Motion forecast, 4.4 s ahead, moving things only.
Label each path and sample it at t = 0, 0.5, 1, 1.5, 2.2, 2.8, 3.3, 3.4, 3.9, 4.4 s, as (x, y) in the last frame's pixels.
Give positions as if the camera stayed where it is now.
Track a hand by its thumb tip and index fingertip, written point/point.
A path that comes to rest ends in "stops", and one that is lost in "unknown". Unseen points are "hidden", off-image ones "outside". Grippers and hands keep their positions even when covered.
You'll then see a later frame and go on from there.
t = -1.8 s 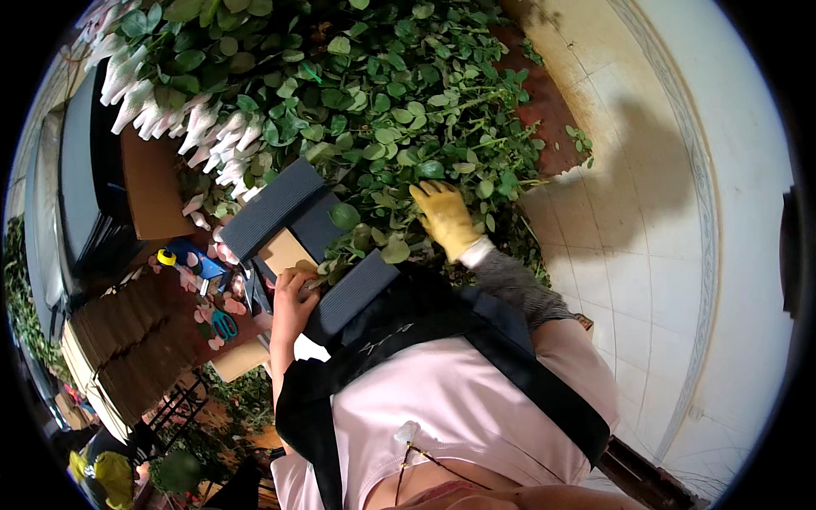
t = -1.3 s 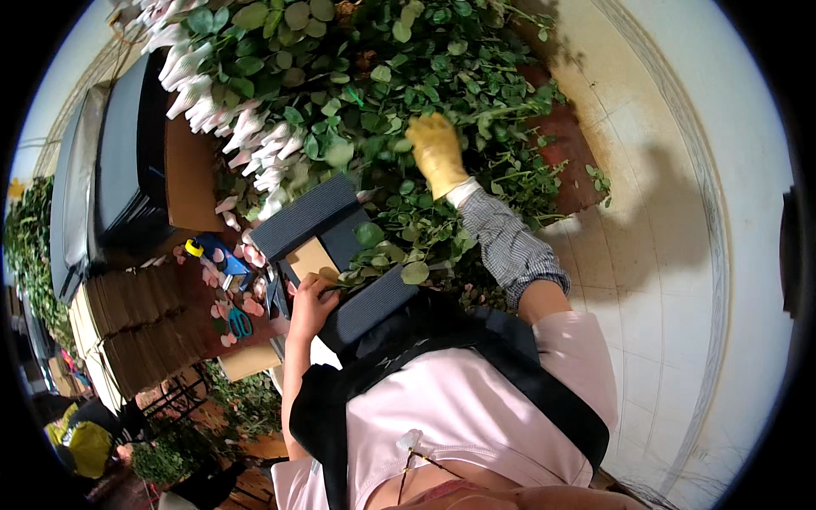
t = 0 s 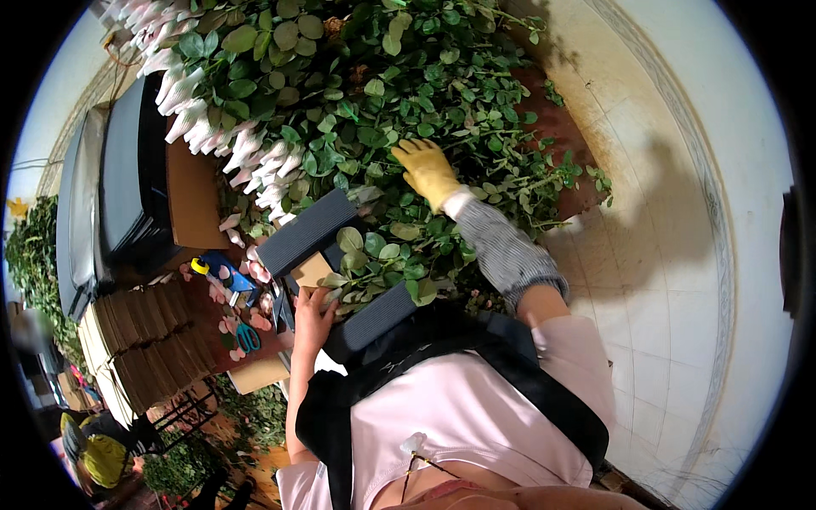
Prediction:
pink rose with leafy stem: hidden (406, 193) (410, 239) (393, 262) stops
pink rose with leafy stem: hidden hidden hidden hidden hidden hidden hidden outside (306, 172) (329, 281)
white mesh bud sleeve: hidden (306, 244) (333, 280) hidden hidden hidden hidden hidden hidden hidden
right hand: (405, 168)/(397, 152) (465, 171)/(443, 161) (450, 221)/(440, 220) (350, 280)/(326, 257) (442, 164)/(420, 150) (414, 221)/(412, 209) outside (306, 4)/outside (322, 157)/(315, 145) (313, 358)/(292, 338)

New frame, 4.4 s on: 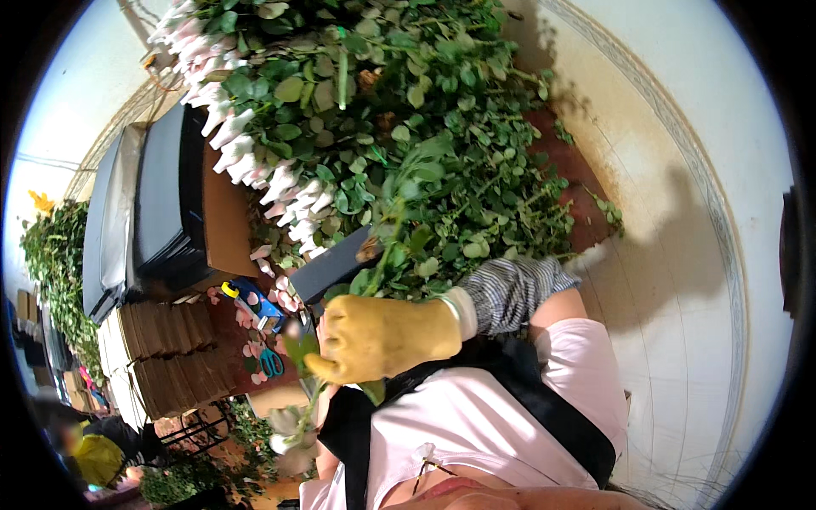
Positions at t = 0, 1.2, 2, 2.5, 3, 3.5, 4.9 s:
pink rose with leafy stem: hidden hidden hidden (406, 195) (390, 189) hidden hidden
right hand: (344, 369)/(326, 350) (442, 243)/(449, 244) (452, 257)/(457, 250) (408, 206)/(406, 197) (401, 186)/(388, 182) (456, 231)/(448, 223) (464, 252)/(453, 242)

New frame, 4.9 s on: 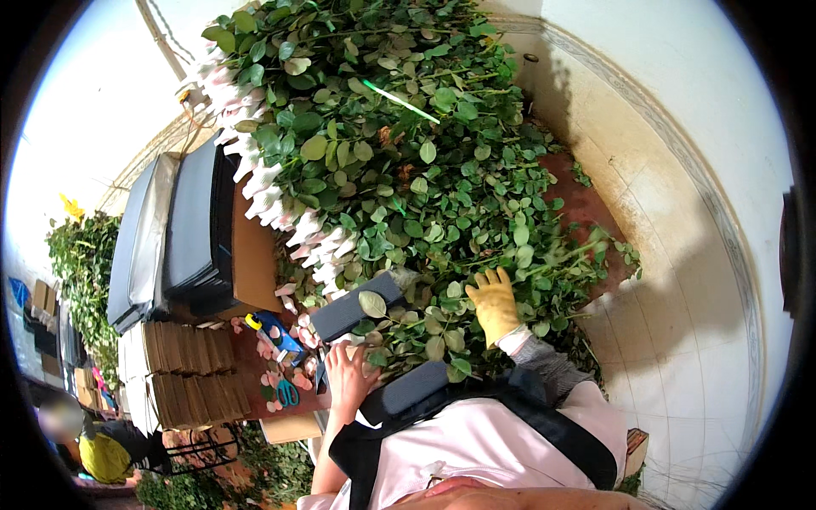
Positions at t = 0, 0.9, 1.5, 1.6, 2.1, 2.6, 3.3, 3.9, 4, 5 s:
pink rose with leafy stem: hidden (351, 36) (376, 29) (380, 110) (434, 274) (452, 299) (404, 312) stops
white mesh bud sleeve: hidden hidden hidden (283, 183) (336, 298) (371, 322) (359, 334) stops
left hand: (376, 369)/(363, 345) (383, 369)/(366, 345) (384, 366)/(367, 343) (384, 367)/(366, 345) (389, 361)/(368, 340) (388, 363)/(371, 341) (376, 378)/(376, 379) (356, 369)/(360, 370) (341, 371)/(347, 372) (357, 338)/(361, 343)
right hand: (480, 299)/(470, 289) (361, 52)/(357, 27) (435, 21)/(430, 9) (437, 56)/(417, 41) (495, 264)/(482, 258) (487, 304)/(476, 294) (403, 370)/(404, 361) (406, 353)/(410, 348) (407, 352)/(411, 348) (399, 325)/(403, 326)

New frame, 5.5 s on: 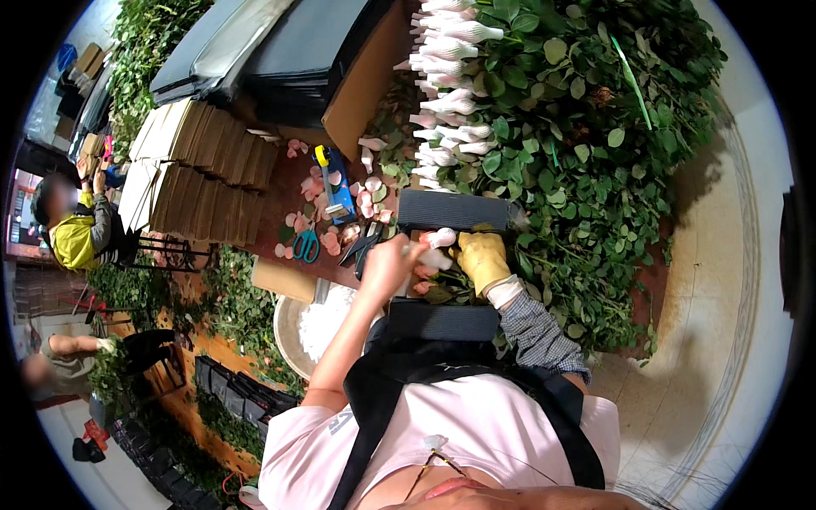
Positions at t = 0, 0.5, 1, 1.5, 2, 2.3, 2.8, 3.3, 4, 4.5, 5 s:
pink rose with leafy stem: (452, 295) (452, 295) (452, 295) (432, 297) hidden hidden hidden hidden hidden (444, 300) (444, 300)
pink rose with leafy stem: (507, 251) (507, 251) (507, 251) (507, 251) (507, 251) (507, 251) (493, 247) (490, 249) (496, 244) stops
left hand: (423, 244)/(406, 248) (339, 299)/(322, 292) (410, 270)/(407, 268) (401, 279)/(408, 268) (433, 301)/(432, 292) (431, 287)/(431, 280) (432, 257)/(419, 239) (435, 264)/(423, 245) (423, 240)/(420, 233) (405, 248)/(398, 247) (415, 244)/(414, 235)
right hand: (461, 250)/(468, 246) (463, 247)/(473, 246) (446, 282)/(453, 274) (434, 303)/(441, 278) (446, 268)/(455, 266) (445, 266)/(450, 261) (451, 265)/(455, 256) (452, 257)/(448, 232) stops

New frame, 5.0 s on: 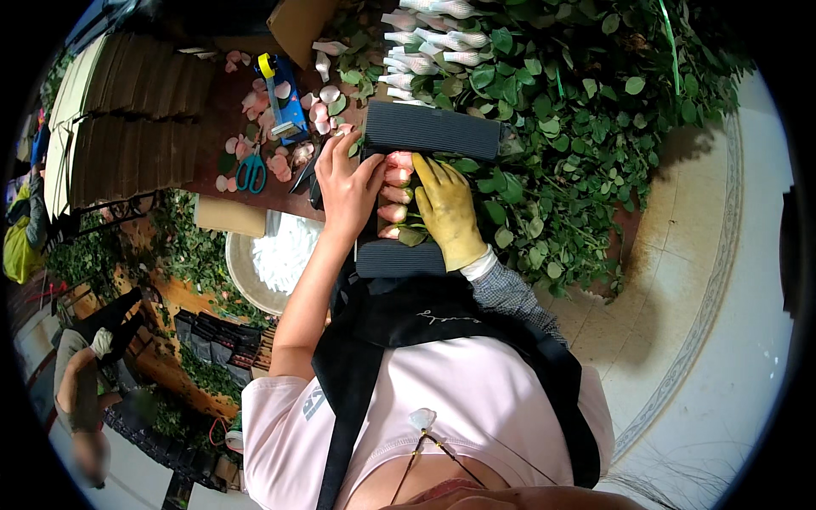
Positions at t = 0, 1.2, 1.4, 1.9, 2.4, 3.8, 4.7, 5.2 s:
left hand: (380, 167)/(379, 157) (349, 177)/(345, 174) (369, 173)/(366, 169) (380, 156)/(380, 161) (379, 168)/(373, 162) (383, 165)/(376, 162) (349, 184)/(348, 180) (384, 184)/(363, 174)
right hand: (421, 187)/(418, 154) (421, 188)/(416, 155) (420, 188)/(415, 155) (420, 187)/(416, 155) (421, 188)/(415, 155) (420, 188)/(415, 156) (418, 181)/(412, 156) (417, 200)/(419, 199)

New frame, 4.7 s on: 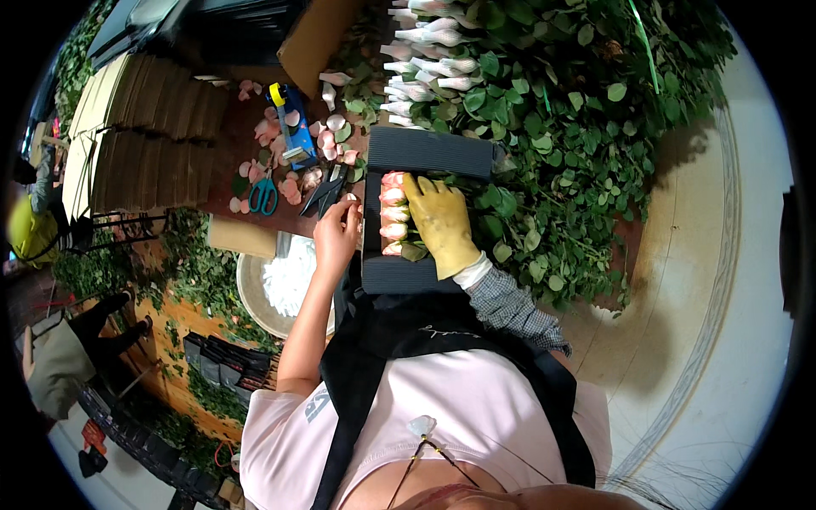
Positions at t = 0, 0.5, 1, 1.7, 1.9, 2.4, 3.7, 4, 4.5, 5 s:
brown cardboard piece: hidden hidden hidden hidden hidden hidden (73, 142) (259, 183) (403, 211) (402, 213)
left hand: (355, 206)/(354, 203) (387, 205)/(368, 197) (371, 201)/(361, 198) (380, 216)/(378, 211) (409, 235)/(404, 220) (244, 183)/(235, 161) (87, 154)/(58, 155) (230, 179)/(237, 178) (401, 237)/(406, 190) (405, 231)/(413, 191)
right hand: (418, 201)/(412, 178) (419, 220)/(421, 218) (412, 220)/(414, 213) (408, 242)/(420, 235) (421, 237)/(425, 227) (436, 206)/(429, 175) (434, 235)/(429, 209) (431, 249)/(432, 212) (409, 210)/(418, 207) (434, 299)/(421, 278)

